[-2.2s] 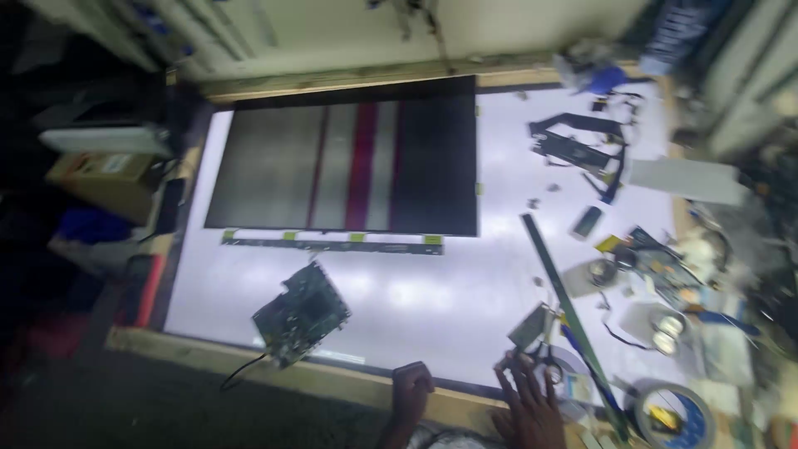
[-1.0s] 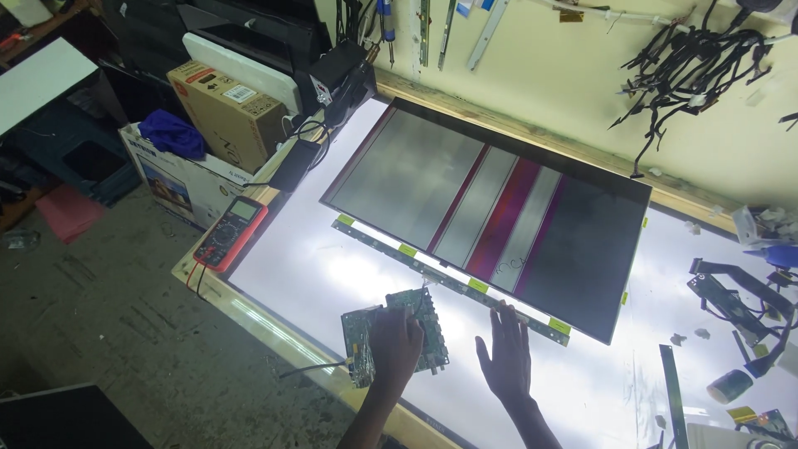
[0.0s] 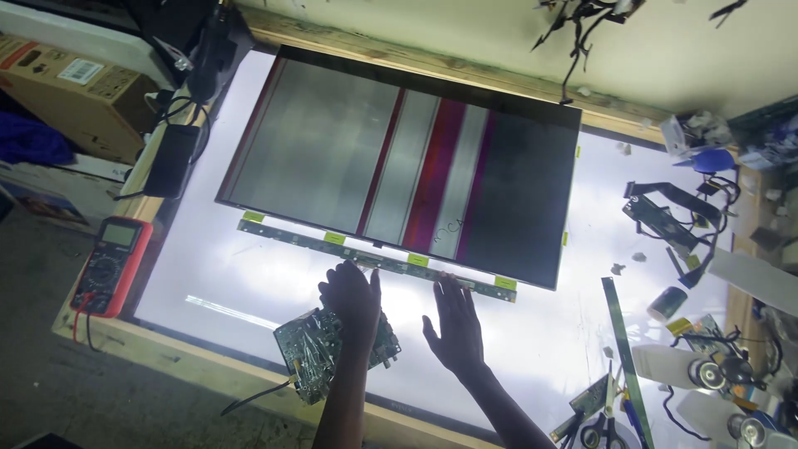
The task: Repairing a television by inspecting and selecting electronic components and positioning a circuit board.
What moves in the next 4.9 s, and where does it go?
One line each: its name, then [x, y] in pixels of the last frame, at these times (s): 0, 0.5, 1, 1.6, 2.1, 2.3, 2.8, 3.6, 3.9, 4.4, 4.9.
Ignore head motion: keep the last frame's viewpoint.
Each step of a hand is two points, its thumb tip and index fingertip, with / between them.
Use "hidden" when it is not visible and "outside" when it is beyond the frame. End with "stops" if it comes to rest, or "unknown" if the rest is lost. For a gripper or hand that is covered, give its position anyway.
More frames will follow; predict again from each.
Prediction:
right hand: [424, 314]/[434, 284] [428, 318]/[438, 285] [428, 318]/[439, 285] [428, 318]/[438, 285] [428, 318]/[438, 283] [428, 317]/[438, 284] [428, 315]/[439, 283] [426, 316]/[438, 284] [426, 315]/[438, 283] [426, 315]/[439, 281] [468, 314]/[482, 290]

